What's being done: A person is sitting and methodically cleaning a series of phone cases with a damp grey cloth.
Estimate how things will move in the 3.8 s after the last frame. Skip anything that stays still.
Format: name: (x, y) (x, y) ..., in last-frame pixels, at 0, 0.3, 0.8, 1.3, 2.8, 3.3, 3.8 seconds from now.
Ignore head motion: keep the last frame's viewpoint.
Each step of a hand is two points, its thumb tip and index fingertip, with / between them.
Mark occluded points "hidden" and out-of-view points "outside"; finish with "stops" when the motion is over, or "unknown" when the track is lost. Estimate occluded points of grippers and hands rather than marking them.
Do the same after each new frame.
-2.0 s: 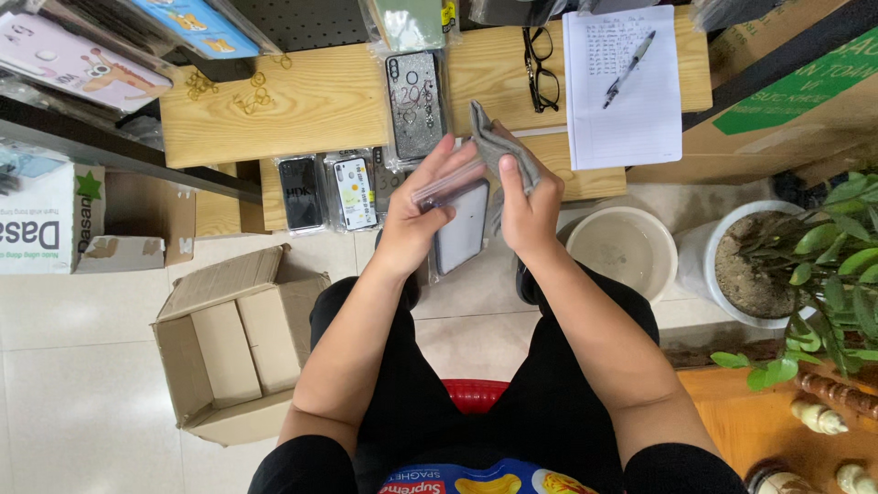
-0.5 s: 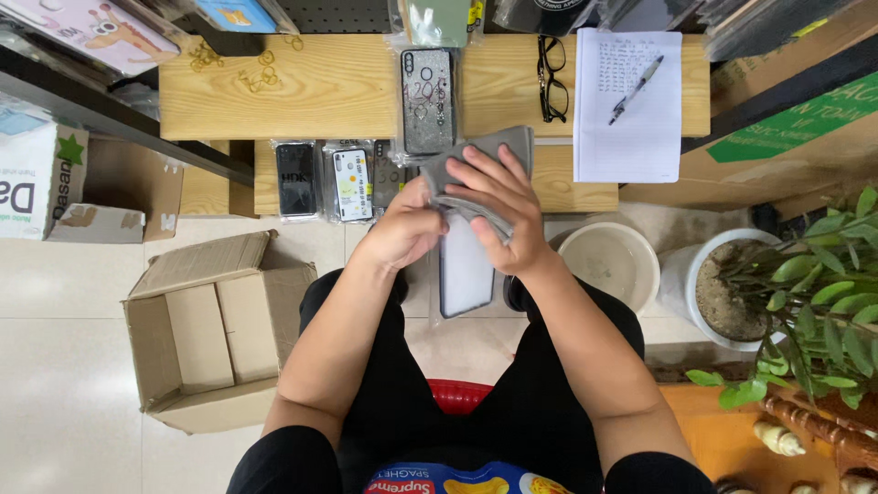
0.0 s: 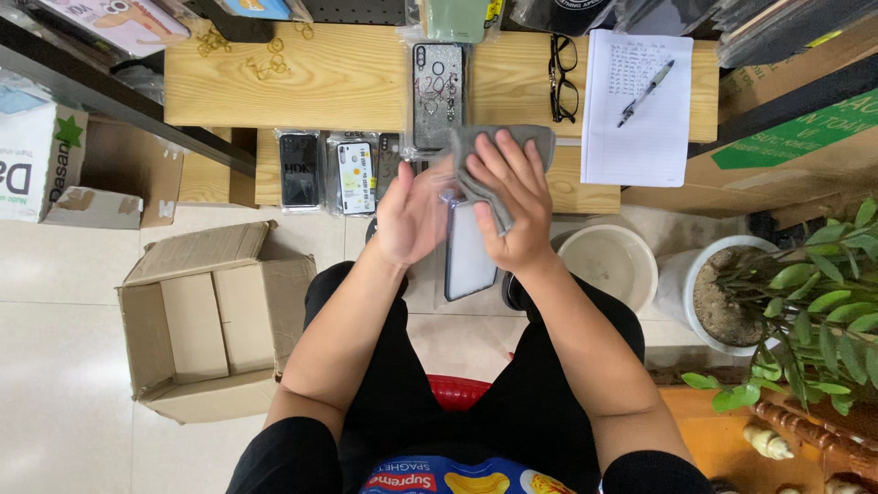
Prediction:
grey cleaning cloth: (497, 165) (506, 157) (488, 169) (451, 183) (535, 162) (458, 182) (428, 208)
blue glitter phone case in clear bag: (466, 244) (470, 233) (464, 242) (444, 168) (428, 129) (445, 122) (369, 98)
left hand: (404, 164)/(491, 154) (463, 219)/(488, 148) (442, 157)/(480, 126) (378, 139)/(425, 124) (388, 126)/(394, 88) (391, 143)/(413, 110) (325, 121)/(350, 92)
right hand: (477, 211)/(468, 165) (507, 179)/(509, 136) (458, 236)/(446, 175) (424, 247)/(409, 200) (555, 181)/(526, 119) (425, 255)/(409, 193) (421, 263)/(401, 221)

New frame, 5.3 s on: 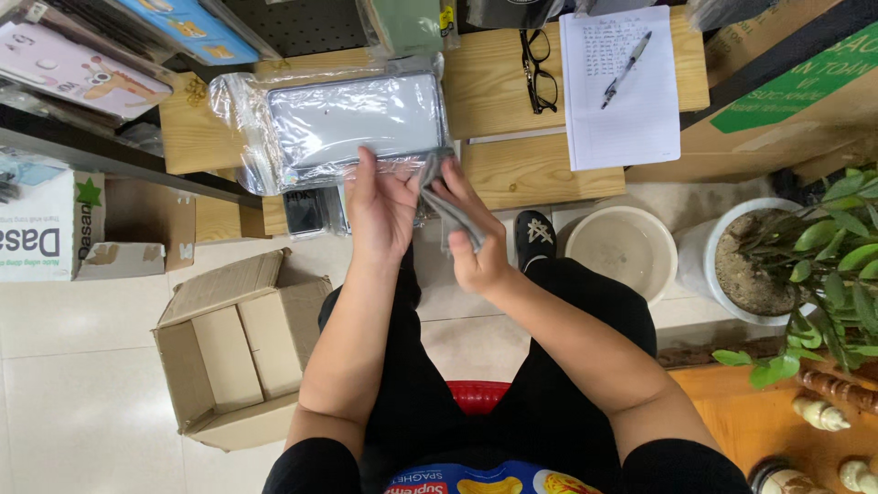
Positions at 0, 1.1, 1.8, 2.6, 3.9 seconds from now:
grey cleaning cloth: (446, 202) (541, 147) (473, 201) (456, 178) (517, 176)
blue glitter phone case in clear bag: (353, 121) (441, 149) (403, 138) (462, 141) (462, 196)
left hand: (363, 150)/(384, 161) (441, 194)/(447, 186) (392, 161)/(381, 123) (431, 175)/(471, 151) (455, 182)/(448, 167)
right hand: (455, 240)/(435, 187) (598, 124)/(572, 123) (480, 177)/(492, 186) (449, 239)/(436, 167) (550, 150)/(510, 144)

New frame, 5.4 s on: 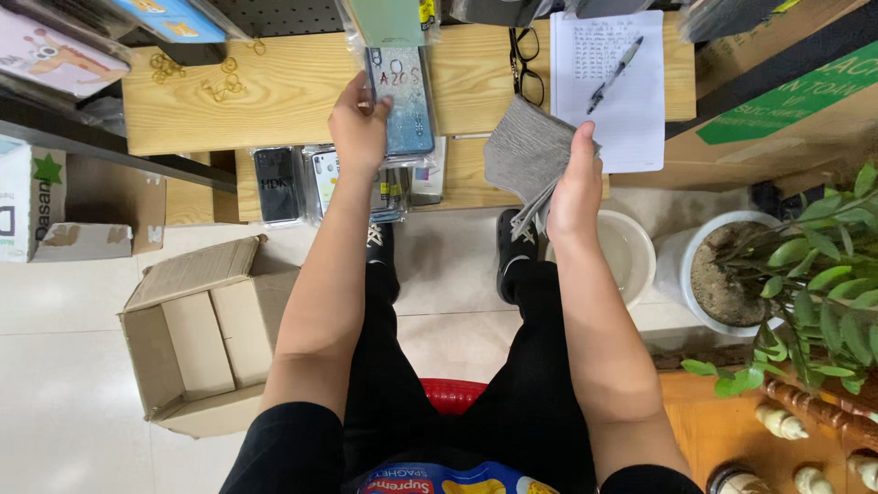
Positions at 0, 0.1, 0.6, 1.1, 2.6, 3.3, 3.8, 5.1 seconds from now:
grey cleaning cloth: (531, 155) (533, 153) (518, 157) (452, 186) (538, 238) (532, 290) (419, 390) (451, 247)
clear phone case in white A20S package: hidden hidden hidden hidden (513, 280) (396, 355) (432, 370) (424, 239)
left hand: (388, 101)/(365, 77) (387, 105)/(360, 79) (377, 103)/(345, 68) (432, 171)/(425, 172) (512, 317)/(504, 293) (441, 433)/(425, 382) (458, 403)/(467, 360) (403, 252)/(423, 204)
right hand: (594, 132)/(583, 122) (599, 132)/(585, 120) (588, 124)/(551, 117) (475, 175)/(467, 173) (561, 221)/(566, 231) (561, 282)/(549, 277) (418, 441)/(403, 394) (447, 329)/(439, 243)

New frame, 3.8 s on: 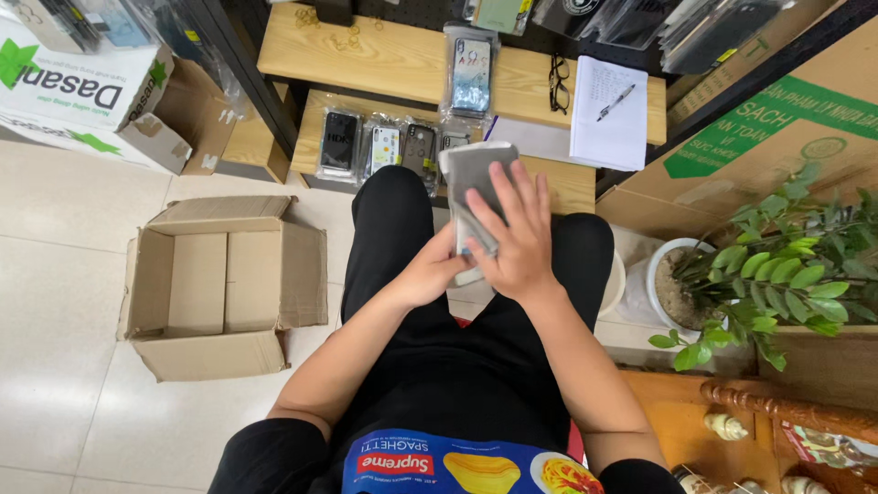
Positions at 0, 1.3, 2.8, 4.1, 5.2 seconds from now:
grey cleaning cloth: (480, 192) (513, 114) (493, 134) (513, 126) (541, 77)
clear phone case in white A20S package: (466, 226) (474, 139) (455, 44) (471, 57) (495, 104)
left hand: (481, 255)/(495, 221) (462, 138)/(475, 118) (479, 70)/(481, 62) (501, 78)/(503, 83) (486, 137)/(499, 99)
right hand: (466, 240)/(469, 193) (496, 174)/(503, 114) (510, 140)/(502, 127) (515, 136)/(509, 128) (542, 102)/(535, 62)

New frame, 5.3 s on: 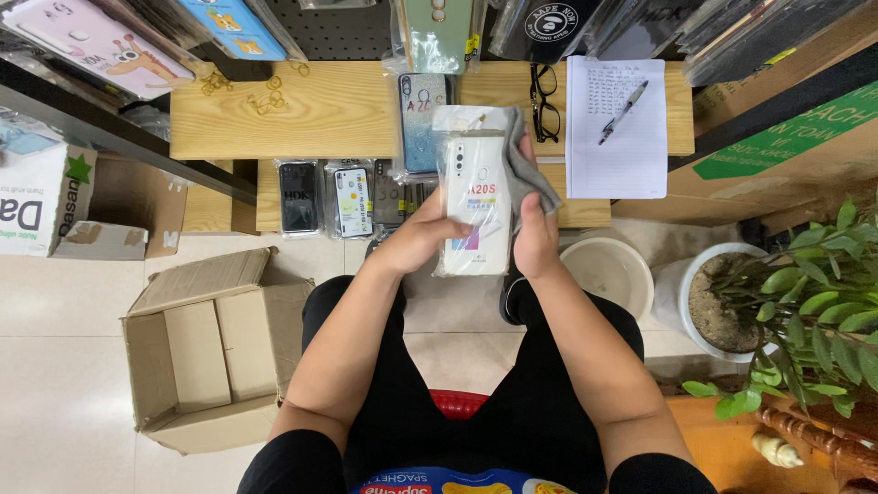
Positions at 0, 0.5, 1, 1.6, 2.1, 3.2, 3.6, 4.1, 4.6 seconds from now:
grey cleaning cloth: (527, 165) (453, 221) (510, 159) (430, 248) (513, 179) (477, 195) (466, 198) (503, 193) (467, 193)
clear phone case in white A20S package: (476, 193) (440, 148) (485, 219) (427, 152) (488, 222) (458, 241) (452, 255) (457, 231) (455, 262)
left hand: (471, 237)/(481, 180) (420, 169)/(444, 166) (490, 220)/(505, 195) (383, 161)/(443, 153) (488, 217)/(508, 186) (471, 233)/(491, 204) (470, 229)/(496, 212) (466, 226)/(478, 198) (480, 230)/(495, 204)
right hand: (528, 200)/(523, 145) (435, 286)/(421, 224) (509, 190)/(516, 134) (430, 301)/(413, 239) (524, 219)/(516, 156) (481, 251)/(457, 193) (472, 253)/(446, 203) (519, 212)/(494, 168) (461, 256)/(439, 202)

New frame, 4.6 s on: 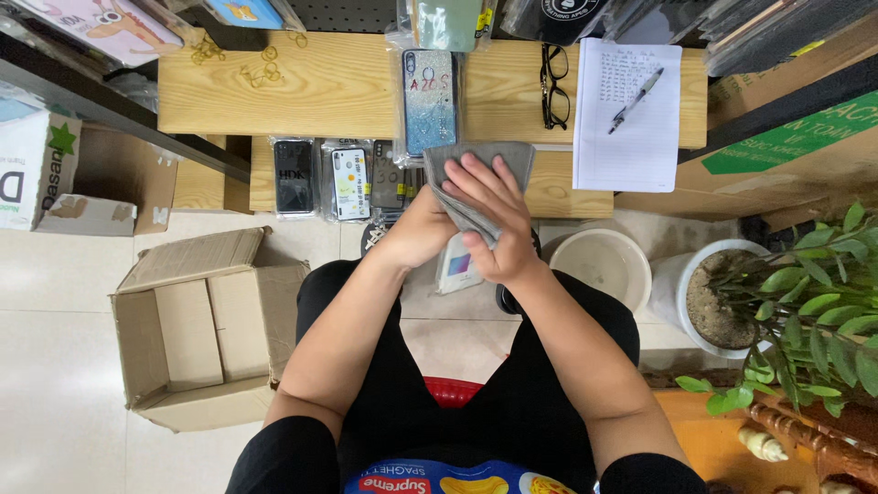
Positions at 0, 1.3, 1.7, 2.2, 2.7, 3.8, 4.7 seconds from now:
grey cleaning cloth: (476, 182) (505, 176) (482, 166) (521, 170) (474, 172) (436, 206) (504, 153)
clear phone case in white A20S package: (460, 254) (451, 204) (460, 205) (457, 209) (455, 233) (427, 148) (476, 226)
left hand: (487, 221)/(503, 194) (457, 205)/(464, 141) (472, 221)/(496, 174) (464, 199)/(473, 158) (471, 224)/(484, 183) (390, 151)/(417, 119) (492, 222)/(509, 173)
right hand: (467, 249)/(445, 191) (520, 211)/(495, 145) (483, 194)/(491, 145) (547, 178)/(528, 175) (478, 220)/(467, 173) (415, 268)/(400, 214) (503, 194)/(510, 132)

